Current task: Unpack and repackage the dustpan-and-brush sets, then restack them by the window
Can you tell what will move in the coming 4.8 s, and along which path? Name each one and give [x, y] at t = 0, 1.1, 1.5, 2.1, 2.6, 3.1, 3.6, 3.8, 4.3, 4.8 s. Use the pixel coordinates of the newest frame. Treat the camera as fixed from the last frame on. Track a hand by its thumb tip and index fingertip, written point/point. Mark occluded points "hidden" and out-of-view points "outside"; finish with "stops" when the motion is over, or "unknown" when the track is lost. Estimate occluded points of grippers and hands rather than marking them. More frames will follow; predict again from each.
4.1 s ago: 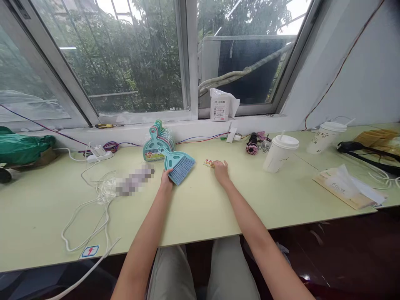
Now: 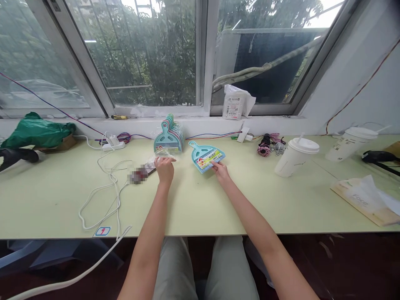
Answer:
teal dustpan-and-brush set: [207, 156] [202, 164] [199, 163] [197, 156] [202, 154] [199, 155] [202, 154] [204, 156] [206, 156] [201, 153]
colorful paper label: [209, 158] [207, 165] [202, 165] [200, 160] [204, 158] [202, 161] [204, 161] [206, 162] [207, 164] [204, 159]
clear plastic bag: [164, 155] [167, 157] [171, 154] [181, 149] [190, 145] [190, 146] [197, 147] [198, 149] [202, 151] [199, 149]
right hand: [211, 162]/[213, 160] [211, 165]/[210, 162] [206, 166]/[206, 163] [204, 163]/[205, 161] [206, 162]/[208, 160] [204, 164]/[207, 161] [213, 158]/[212, 159] [214, 159]/[214, 160] [217, 157]/[214, 160] [208, 161]/[209, 157]

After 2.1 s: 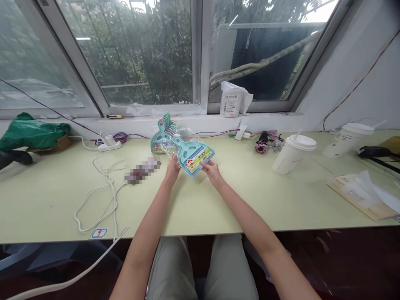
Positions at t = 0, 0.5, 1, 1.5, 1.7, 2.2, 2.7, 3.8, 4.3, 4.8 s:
teal dustpan-and-brush set: [194, 155] [199, 153] [197, 154] [200, 153] [202, 154] [204, 155] [199, 152] [190, 157] [198, 160] [203, 156]
colorful paper label: [198, 159] [201, 157] [200, 160] [201, 160] [203, 161] [205, 163] [201, 158] [192, 162] [200, 166] [203, 163]
clear plastic bag: [177, 149] [186, 144] [187, 145] [193, 146] [195, 148] [199, 150] [196, 148] [190, 157] [198, 160] [203, 156]
right hand: [201, 162]/[202, 160] [203, 161]/[206, 159] [201, 163]/[205, 160] [210, 157]/[209, 157] [212, 157]/[211, 158] [215, 156]/[212, 158] [205, 159]/[207, 156] [204, 167]/[201, 159] [208, 163]/[209, 158] [212, 161]/[218, 151]

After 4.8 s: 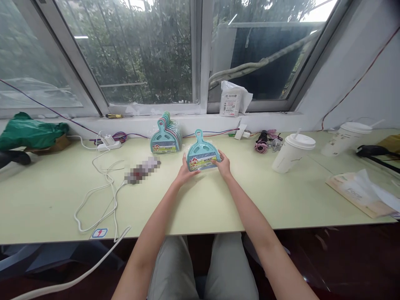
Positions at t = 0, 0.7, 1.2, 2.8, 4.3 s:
teal dustpan-and-brush set: [203, 155] [208, 143] [208, 129] stops
colorful paper label: [203, 163] [208, 151] [208, 135] stops
clear plastic bag: [203, 155] [208, 143] [208, 129] stops
teal dustpan: [163, 140] [163, 140] [163, 140] [164, 140] [193, 157]
teal brush with blue bristles: [163, 141] [163, 141] [163, 141] [164, 141] [193, 158]
colorful paper label: [164, 149] [164, 149] [164, 149] [164, 148] [195, 163]
clear plastic bag: [163, 140] [163, 140] [163, 140] [163, 140] [193, 157]
left hand: [201, 172]/[184, 152] [197, 151]/[196, 153] [198, 137]/[198, 135] [155, 144]/[149, 141] unknown
right hand: [212, 160]/[218, 150] [215, 151]/[221, 148] [215, 134]/[218, 128] [205, 169]/[200, 164] [201, 166]/[197, 167]

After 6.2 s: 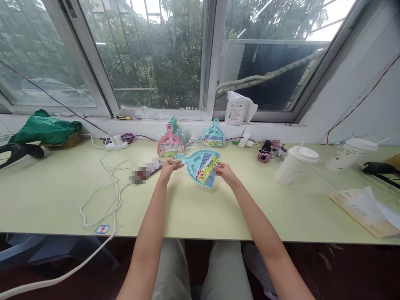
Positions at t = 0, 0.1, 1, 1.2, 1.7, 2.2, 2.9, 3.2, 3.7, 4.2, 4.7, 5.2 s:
teal dustpan: [202, 166] [204, 165] [203, 163] [194, 165] [206, 172] [202, 170] [194, 173] [202, 177] [216, 179] [216, 178] [200, 165] [191, 164]
teal brush with blue bristles: [202, 166] [204, 165] [203, 164] [195, 166] [204, 174] [224, 168] [229, 179] [223, 178] [216, 180] [215, 179] [200, 167] [191, 165]
colorful paper label: [207, 168] [209, 167] [206, 166] [224, 159] [251, 163] [251, 163] [251, 163] [251, 163] [251, 163] [251, 163] [252, 160] [219, 171]
clear plastic bag: [184, 161] [178, 160] [117, 179] stops
left hand: [181, 160]/[179, 157] [177, 159]/[175, 155] [192, 160]/[194, 159] [184, 159]/[186, 160] [199, 164]/[202, 162] [192, 163]/[194, 163] [183, 165]/[181, 170] [190, 171]/[190, 175] [198, 175]/[203, 174] [201, 171]/[201, 163] [194, 167]/[194, 162] [186, 164]/[186, 160]
right hand: [212, 166]/[211, 163] [214, 166]/[213, 164] [210, 166]/[211, 165] [226, 162]/[225, 164] [210, 165]/[209, 166] [225, 156]/[219, 160] [224, 172]/[228, 171] [217, 170]/[218, 169] [207, 175]/[208, 174] [209, 172]/[210, 171] [242, 165]/[243, 160] [221, 171]/[217, 170]

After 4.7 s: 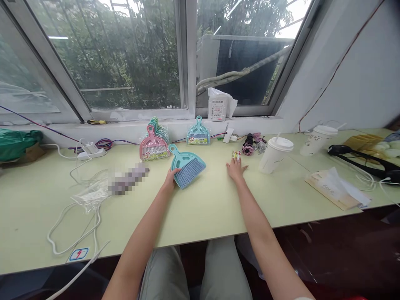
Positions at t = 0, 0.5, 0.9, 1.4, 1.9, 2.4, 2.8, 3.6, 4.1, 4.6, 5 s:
teal dustpan: [187, 167] [177, 166] [180, 166] [186, 165] [190, 165] [194, 164] [196, 164] [193, 171] [186, 172] [191, 160] [191, 159]
teal brush with blue bristles: [187, 168] [177, 167] [180, 167] [185, 165] [190, 165] [194, 164] [196, 164] [193, 171] [186, 172] [191, 160] [191, 159]
colorful paper label: [236, 156] [206, 170] [206, 164] [189, 168] [193, 166] [197, 165] [199, 166] [198, 171] [189, 172] [193, 163] [194, 161]
clear plastic bag: [93, 193] [93, 193] [93, 193] [93, 193] [93, 193] [101, 189] [139, 165] [155, 167] [159, 160] [166, 152] [175, 149]
left hand: [181, 169]/[180, 164] [172, 166]/[171, 162] [175, 167]/[173, 163] [185, 171]/[183, 164] [184, 169]/[184, 163] [131, 176]/[120, 172] [148, 170]/[154, 161] [162, 174]/[164, 173] [165, 167]/[167, 164] [173, 161]/[157, 154] [182, 162]/[181, 159]
right hand: [228, 162]/[229, 156] [208, 170]/[205, 169] [207, 162]/[205, 160] [185, 175]/[184, 166] [197, 167]/[198, 163] [201, 166]/[203, 162] [203, 166]/[204, 162] [203, 169]/[202, 165] [194, 171]/[194, 168] [197, 166]/[198, 163] [197, 165]/[198, 162]

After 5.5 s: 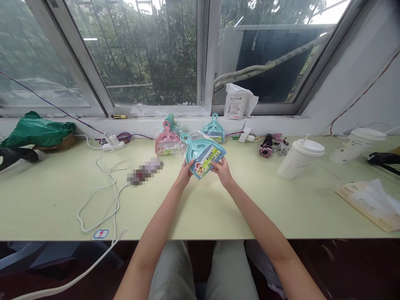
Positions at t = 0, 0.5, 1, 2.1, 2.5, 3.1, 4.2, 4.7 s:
teal dustpan: [205, 155] [207, 155] [208, 158] [198, 168] [207, 155] [209, 154] [195, 157] [193, 159]
teal brush with blue bristles: [205, 155] [207, 155] [208, 158] [199, 167] [207, 155] [209, 154] [195, 157] [193, 159]
colorful paper label: [208, 159] [210, 160] [211, 161] [203, 170] [211, 161] [212, 159] [197, 162] [195, 163]
clear plastic bag: [194, 145] [196, 147] [196, 150] [190, 163] [201, 150] [208, 151] [196, 158] [195, 161]
left hand: [194, 159]/[194, 156] [202, 165]/[193, 152] [200, 162]/[193, 154] [201, 165]/[201, 160] [203, 162]/[189, 151] [201, 160]/[199, 156] [184, 161]/[183, 159] [182, 161]/[184, 159]
right hand: [211, 161]/[214, 155] [213, 160]/[216, 157] [211, 161]/[213, 159] [201, 169]/[204, 166] [211, 161]/[213, 159] [215, 158]/[216, 157] [210, 171]/[201, 170] [219, 164]/[213, 161]

